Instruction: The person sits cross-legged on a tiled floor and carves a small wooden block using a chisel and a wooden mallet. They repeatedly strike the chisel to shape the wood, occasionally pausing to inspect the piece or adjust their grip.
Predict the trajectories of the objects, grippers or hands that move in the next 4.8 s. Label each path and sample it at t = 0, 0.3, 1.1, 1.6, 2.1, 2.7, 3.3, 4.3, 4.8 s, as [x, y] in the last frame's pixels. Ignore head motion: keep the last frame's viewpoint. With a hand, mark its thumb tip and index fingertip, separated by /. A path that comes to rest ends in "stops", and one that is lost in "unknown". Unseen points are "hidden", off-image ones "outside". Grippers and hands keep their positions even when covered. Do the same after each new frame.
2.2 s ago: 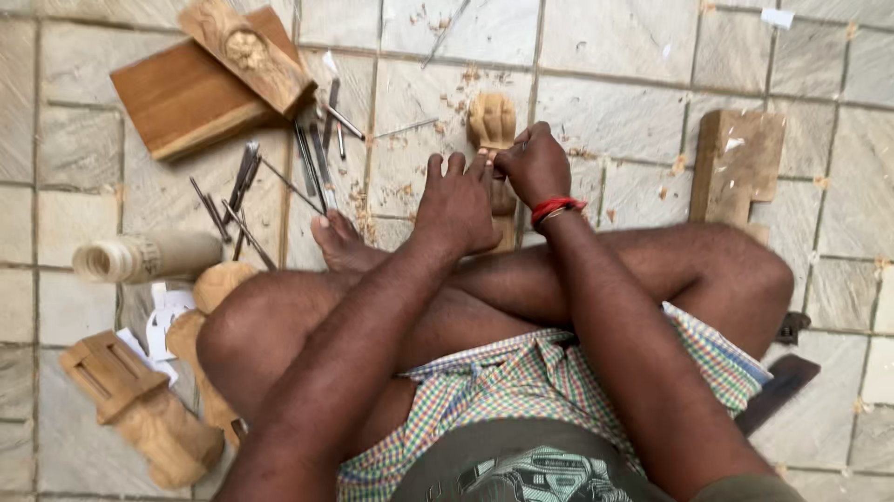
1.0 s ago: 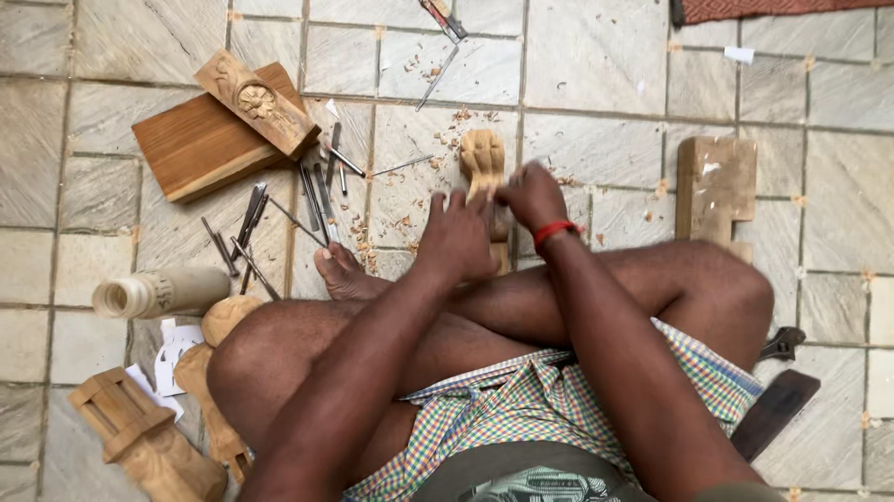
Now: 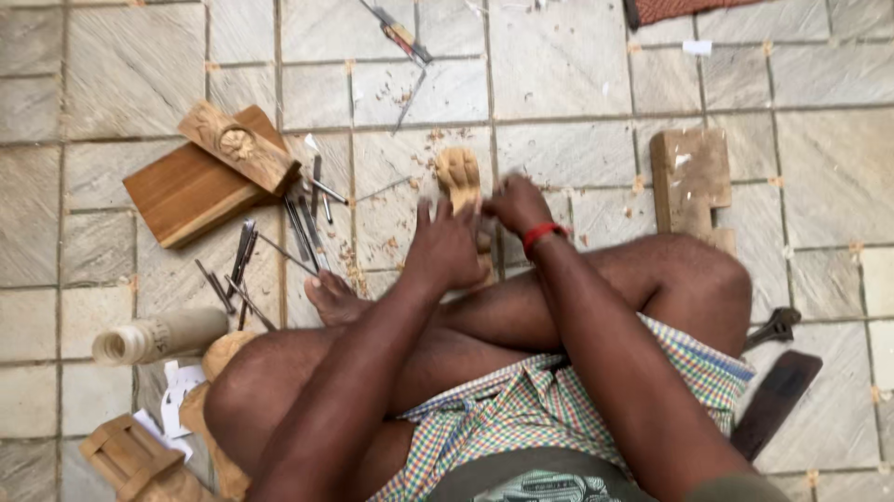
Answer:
carved wooden paw-shaped furniture leg: [465, 199] [466, 203] [461, 219] [444, 218] [406, 216] [408, 192] [396, 184] [411, 239] [407, 240]
dark folded piece of sandpaper: [486, 208] [489, 213] [501, 191] [516, 203] [465, 213] [459, 194] [467, 180] [465, 216] [452, 213]
left hand: [479, 272]/[473, 212] [476, 278]/[474, 211] [501, 277]/[440, 265] [422, 282]/[398, 242] [366, 196]/[351, 204] [363, 189]/[360, 197] [387, 175]/[308, 151] [398, 245]/[370, 228] [398, 252]/[367, 235]
right hand: [480, 209]/[496, 199] [477, 205]/[497, 198] [497, 191]/[511, 188] [514, 209]/[513, 213] [460, 212]/[473, 221] [456, 194]/[474, 201] [457, 182]/[481, 185] [451, 215]/[466, 222] [443, 216]/[463, 230]

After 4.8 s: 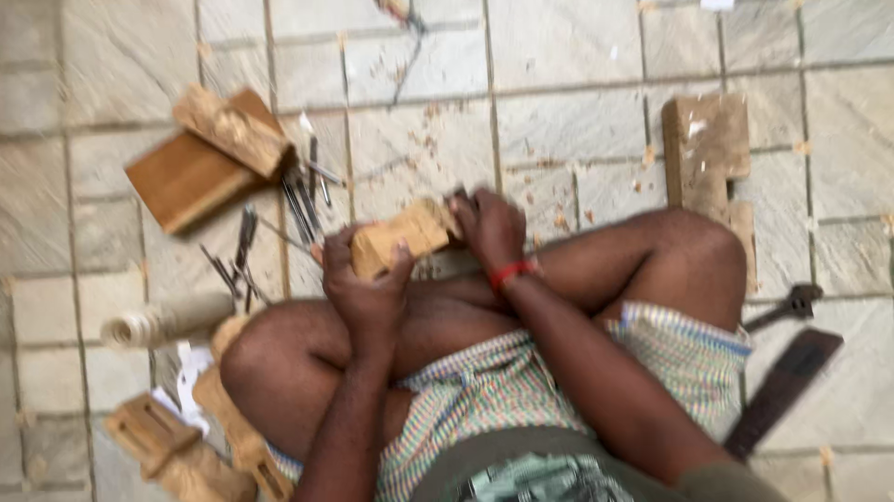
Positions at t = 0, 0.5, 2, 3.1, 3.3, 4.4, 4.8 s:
carved wooden paw-shaped furniture leg: [409, 234] [408, 240] [389, 202] [388, 203] [390, 205] [404, 229] [444, 183]
dark folded piece of sandpaper: [460, 199] [456, 195] [441, 216] [429, 184] [429, 188] hidden hidden
left hand: [401, 247]/[368, 232] [388, 243]/[353, 235] [365, 209]/[350, 196] [361, 209]/[350, 198] [362, 213]/[352, 203] [408, 235]/[378, 200] outside/[346, 470]
right hand: [450, 203]/[472, 216] [452, 193]/[474, 197] [448, 223]/[447, 213] [440, 192]/[430, 188] [439, 195]/[428, 187] [411, 246]/[398, 187] [454, 215]/[454, 158]

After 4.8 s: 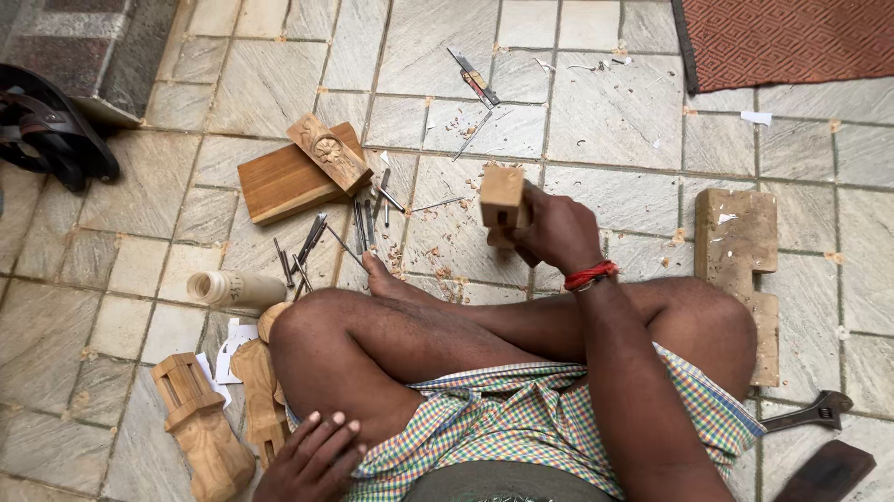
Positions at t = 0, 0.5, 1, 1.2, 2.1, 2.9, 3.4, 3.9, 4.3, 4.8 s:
carved wooden paw-shaped furniture leg: [503, 204] [498, 198] [491, 212] [474, 185] [488, 225] [484, 175] [486, 174] [494, 183] [496, 181] [501, 204]
dark folded piece of sandpaper: hidden hidden hidden hidden hidden [518, 197] [522, 177] [523, 204] [528, 202] [542, 221]
left hand: [361, 474]/[360, 433] [498, 343]/[515, 323] [595, 318]/[599, 313] [539, 273]/[541, 270] [487, 225]/[457, 200] [456, 176]/[455, 164] [462, 179]/[459, 166] [469, 171]/[466, 161] [470, 181]/[467, 170] [476, 182]/[472, 173]
right hand: [506, 232]/[516, 185] [509, 225]/[518, 207] [505, 225]/[507, 201] [483, 207]/[496, 191] [498, 242]/[506, 203] [522, 212]/[521, 196] [524, 208]/[520, 189] [527, 191]/[528, 184] [530, 203]/[533, 200] [546, 208]/[542, 204]

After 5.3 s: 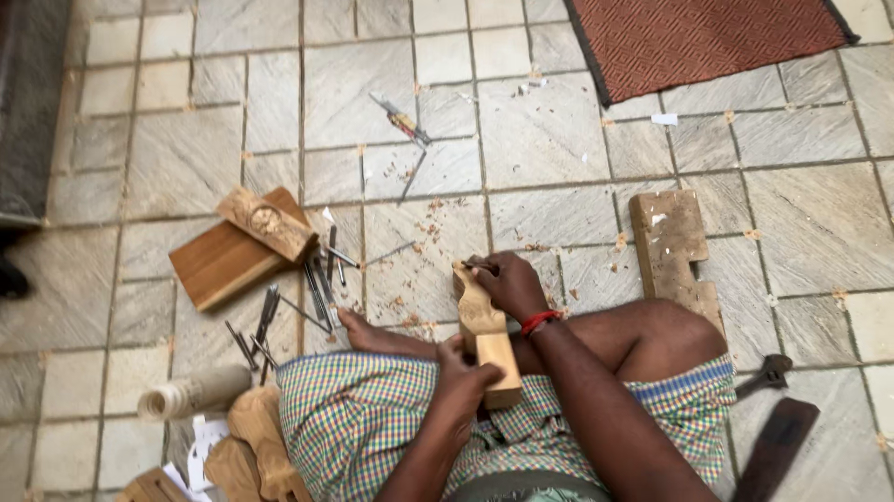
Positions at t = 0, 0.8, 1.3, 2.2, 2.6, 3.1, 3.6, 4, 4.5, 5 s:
carved wooden paw-shaped furniture leg: [482, 321] [482, 311] [477, 307] [480, 312] [480, 309] [486, 317] [476, 307] [472, 297] [471, 297] [479, 311]
dark folded piece of sandpaper: [478, 264] [495, 265] [483, 262] [490, 263] [486, 256] [496, 246] [497, 249] [479, 230] [479, 247] [489, 250]
left hand: [499, 371]/[460, 341] [514, 331]/[456, 295] [509, 325]/[452, 286] [515, 325]/[456, 284] [516, 334]/[467, 292] [518, 328]/[464, 290] [505, 320]/[445, 287] [507, 321]/[454, 283] stops
right hand: [478, 272]/[486, 265] [480, 270]/[499, 269] [477, 267]/[500, 264] [474, 255]/[497, 261] [474, 262]/[497, 269] [479, 245]/[496, 255] [486, 248]/[500, 260] [473, 241]/[483, 250] [470, 250]/[490, 258] [478, 244]/[489, 259]

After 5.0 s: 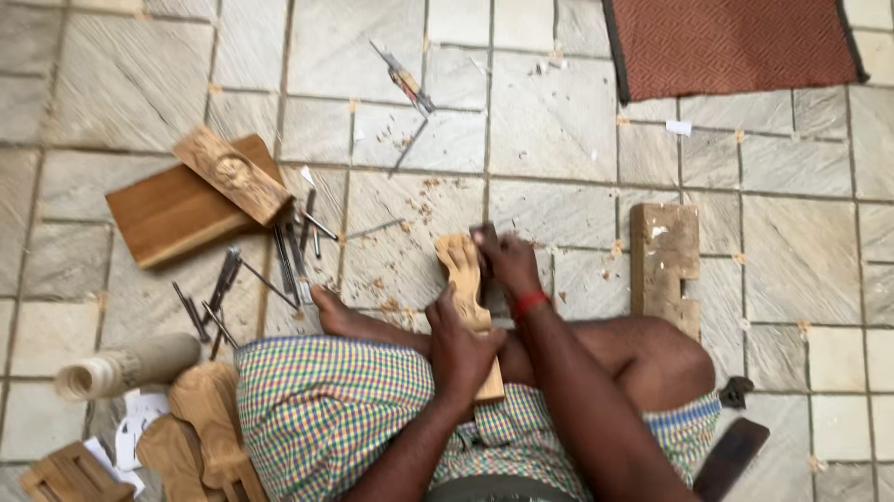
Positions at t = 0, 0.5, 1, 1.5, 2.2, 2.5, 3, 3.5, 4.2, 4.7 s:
carved wooden paw-shaped furniture leg: [469, 303] [468, 296] [464, 287] stops
dark folded piece of sandpaper: [483, 234] [477, 245] [467, 210] [496, 208] [472, 228] [476, 215] [477, 234] [469, 209] [465, 207] [508, 194]
right hand: [473, 226]/[481, 243] [469, 229]/[479, 241] [461, 229]/[482, 244] [487, 206]/[492, 212] [467, 233]/[488, 243] [473, 228]/[488, 228] [468, 230]/[484, 233] [468, 225]/[485, 226] [465, 219]/[480, 221] [504, 195]/[503, 200]

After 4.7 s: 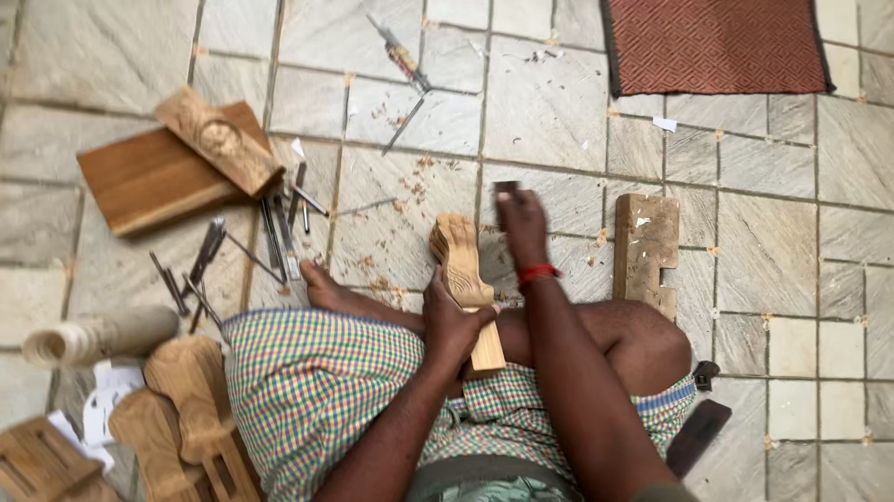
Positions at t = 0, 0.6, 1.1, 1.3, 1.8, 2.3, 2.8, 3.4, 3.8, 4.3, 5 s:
carved wooden paw-shaped furniture leg: [465, 282] [473, 244] [450, 220] [456, 215] [467, 210] [467, 207] [470, 208] [466, 209] [467, 208] [468, 210] [428, 219]
dark folded piece of sandpaper: [506, 190] [564, 233] [512, 218] [505, 203] [507, 192] [511, 185] [509, 197] [504, 189] [504, 171] [523, 180] [526, 228]
left hand: [498, 310]/[434, 264] [475, 285]/[458, 224] [464, 247]/[446, 181] [462, 231]/[450, 200] [455, 229]/[448, 207] [460, 231]/[451, 207] [464, 232]/[450, 206] [462, 227]/[448, 205] [462, 228]/[449, 208] [458, 232]/[448, 209] [446, 227]/[458, 196]
right hand: [502, 191]/[501, 197] [559, 227]/[558, 231] [508, 212]/[509, 216] [497, 193]/[497, 202] [498, 184]/[500, 194] [500, 191]/[502, 204] [496, 187]/[505, 203] [493, 186]/[510, 191] [490, 186]/[508, 188] [513, 183]/[519, 181] [520, 234]/[528, 232]

